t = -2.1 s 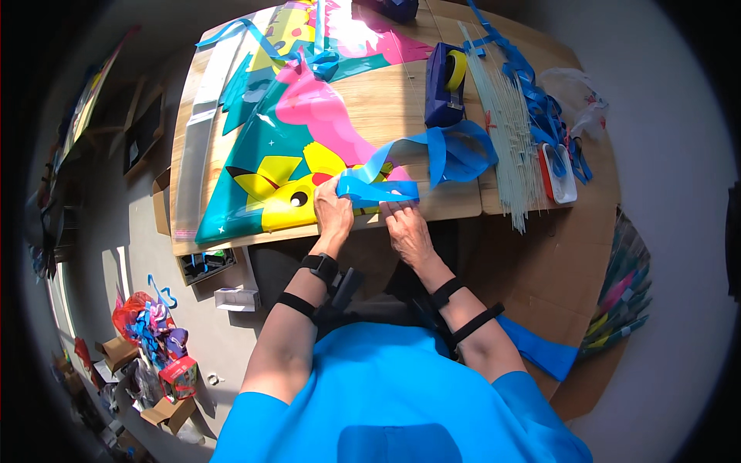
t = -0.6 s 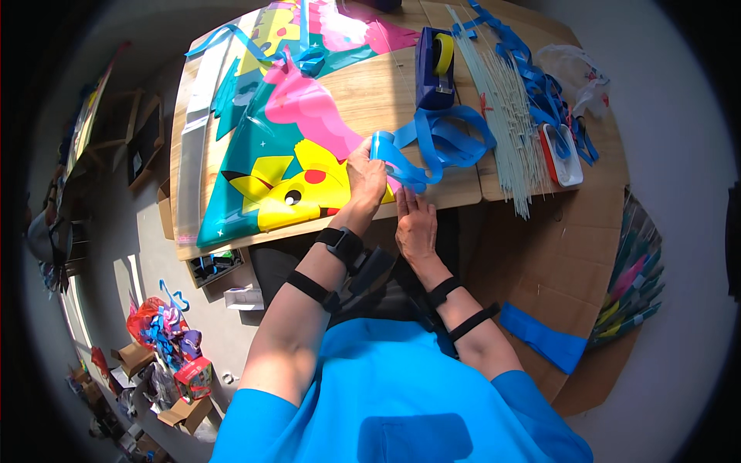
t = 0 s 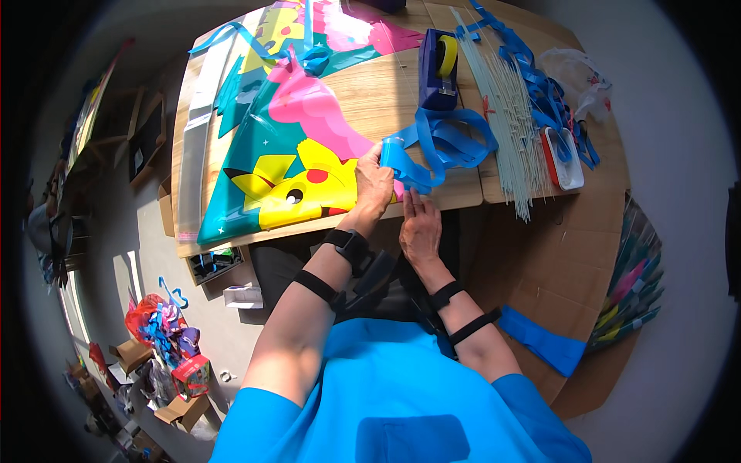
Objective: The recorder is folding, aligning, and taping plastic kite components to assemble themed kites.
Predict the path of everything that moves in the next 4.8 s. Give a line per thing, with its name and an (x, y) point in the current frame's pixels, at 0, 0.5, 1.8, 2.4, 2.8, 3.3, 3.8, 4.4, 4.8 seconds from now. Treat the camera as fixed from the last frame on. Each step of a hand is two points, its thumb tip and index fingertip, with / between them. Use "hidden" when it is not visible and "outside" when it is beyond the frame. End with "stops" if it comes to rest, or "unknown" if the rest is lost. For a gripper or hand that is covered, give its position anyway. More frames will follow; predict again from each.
blue plastic kite tail ribbon: (431, 150) (408, 156) (353, 183) (351, 186) (349, 182) (347, 182) (345, 184) (339, 188) (335, 186)
left hand: (390, 154)/(396, 140) (336, 173)/(328, 155) (268, 211)/(264, 185) (260, 219)/(250, 196) (254, 222)/(248, 191) (251, 221)/(245, 192) (254, 222)/(247, 192) stops
right hand: (407, 218)/(408, 191) (411, 217)/(409, 194) (421, 223)/(419, 195) (420, 221)/(416, 194) (421, 224)/(416, 194) (420, 223)/(415, 195) (440, 225)/(429, 210) (260, 225)/(269, 216) (284, 180)/(281, 177)

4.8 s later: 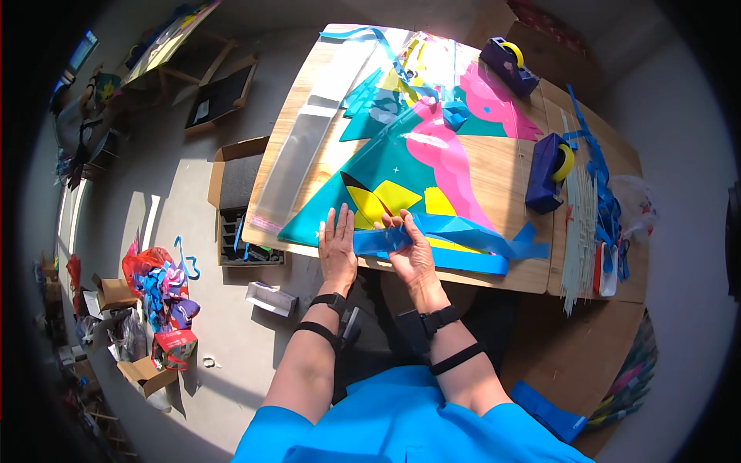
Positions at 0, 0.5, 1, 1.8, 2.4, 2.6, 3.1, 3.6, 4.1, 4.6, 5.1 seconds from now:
blue plastic kite tail ribbon: (446, 241) (446, 260) (449, 257) (446, 256) (444, 257) (445, 256) (445, 256) (463, 259) (466, 256) (470, 258) (438, 255)
left hand: (347, 240)/(351, 211) (337, 239)/(347, 208) (330, 242)/(345, 208) (334, 239)/(345, 206) (360, 261)/(354, 207) (352, 258)/(359, 207) (378, 279)/(392, 242) (408, 285)/(412, 255) stops
right hand: (408, 218)/(400, 211) (536, 264)/(529, 256) (521, 254)/(524, 251) (426, 277)/(431, 252) (415, 280)/(426, 253) (418, 279)/(425, 253) (415, 281)/(425, 254) (482, 275)/(487, 274) (536, 255)/(526, 260) (557, 258)/(558, 247) (453, 238)/(460, 217)

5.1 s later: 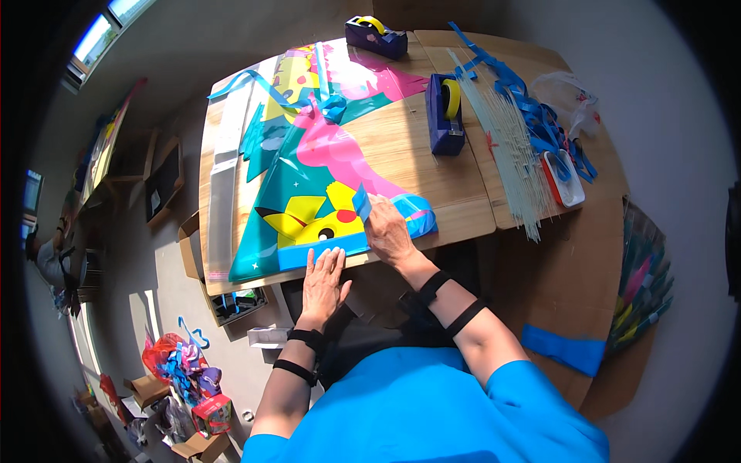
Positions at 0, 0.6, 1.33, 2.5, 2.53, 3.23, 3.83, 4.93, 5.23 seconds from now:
left hand: (349, 283)/(342, 250) (339, 284)/(337, 261) (333, 255)/(330, 222) (345, 261)/(339, 236) (347, 262)/(343, 238) (348, 272)/(350, 249) (342, 270)/(349, 249) (341, 262)/(352, 241) (339, 263)/(353, 239)
right hand: (364, 221)/(361, 199) (350, 245)/(345, 223) (352, 243)/(345, 227) (399, 248)/(391, 217) (398, 249)/(390, 218) (413, 244)/(406, 216) (413, 253)/(402, 236) (416, 242)/(407, 226) (413, 237)/(403, 225)

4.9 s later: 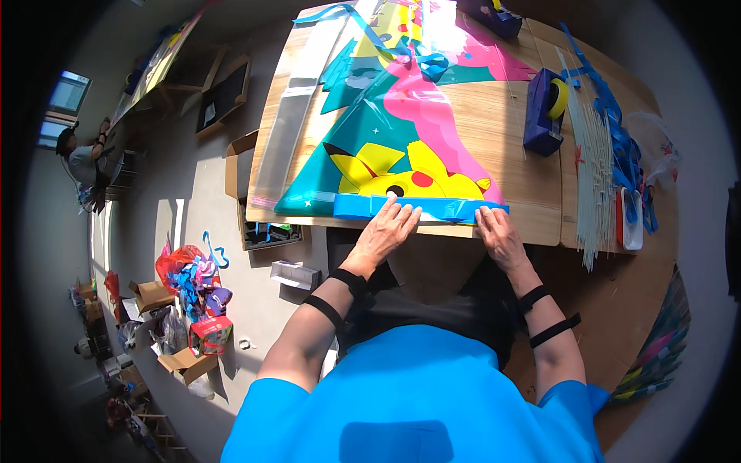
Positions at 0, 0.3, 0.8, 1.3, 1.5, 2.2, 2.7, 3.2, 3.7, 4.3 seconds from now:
left hand: (401, 223)/(419, 205) (398, 223)/(420, 204) (388, 205)/(403, 192) (388, 177)/(387, 170) (371, 182)/(369, 171) (356, 176)/(355, 169) (369, 179)/(372, 171) stops
right hand: (482, 228)/(479, 209) (480, 222)/(475, 206) (491, 207)/(484, 198) (488, 184)/(480, 177) (490, 188)/(481, 179) (484, 183)/(484, 177) (449, 188)/(452, 176) (446, 181)/(449, 172) (449, 180)/(451, 172) (450, 175)/(449, 168)

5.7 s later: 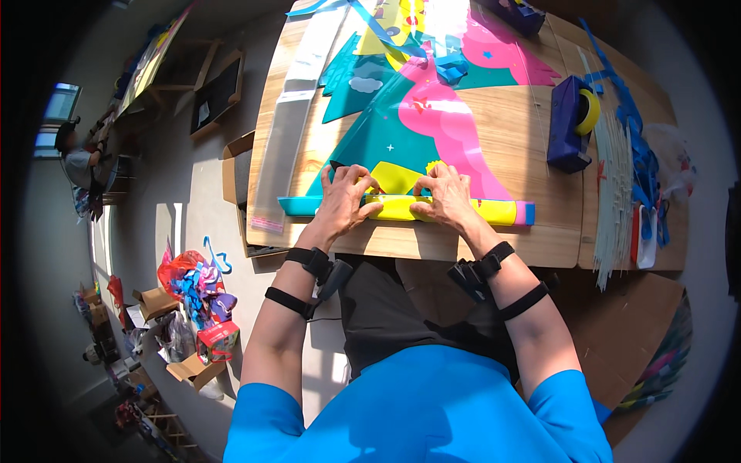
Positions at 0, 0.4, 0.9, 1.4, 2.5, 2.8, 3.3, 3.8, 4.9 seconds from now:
left hand: (376, 205)/(374, 190) (373, 200)/(371, 191) (396, 219)/(398, 189) (371, 202)/(368, 179) (355, 203)/(356, 197) (354, 196)/(355, 195) (355, 198)/(354, 197) (354, 201)/(356, 198) (356, 207)/(360, 198)
right hand: (414, 209)/(418, 194) (416, 200)/(419, 194) (420, 190)/(422, 182) (410, 192)/(407, 182) (406, 198)/(394, 198) (405, 199)/(393, 200) (397, 199)/(392, 194) (392, 199)/(395, 193) (377, 208)/(377, 200)

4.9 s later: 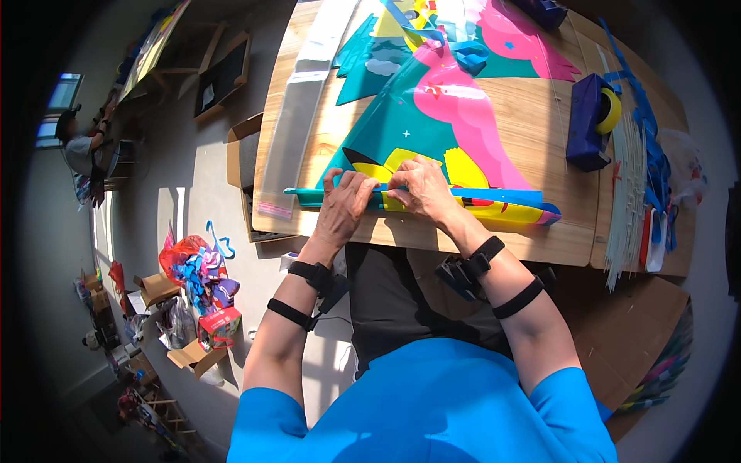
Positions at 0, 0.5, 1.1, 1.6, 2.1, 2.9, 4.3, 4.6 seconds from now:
left hand: (370, 193)/(375, 184) (376, 189)/(377, 185) (370, 184)/(373, 179) (372, 180)/(374, 175) (372, 181)/(372, 177) (390, 227)/(385, 188) (376, 224)/(378, 189) unknown
right hand: (392, 195)/(392, 187) (397, 205)/(400, 173) (462, 186)/(470, 172) (508, 184)/(513, 180) (510, 185)/(515, 183) (478, 222)/(500, 182) (614, 231)/(613, 234) (610, 231)/(610, 233)

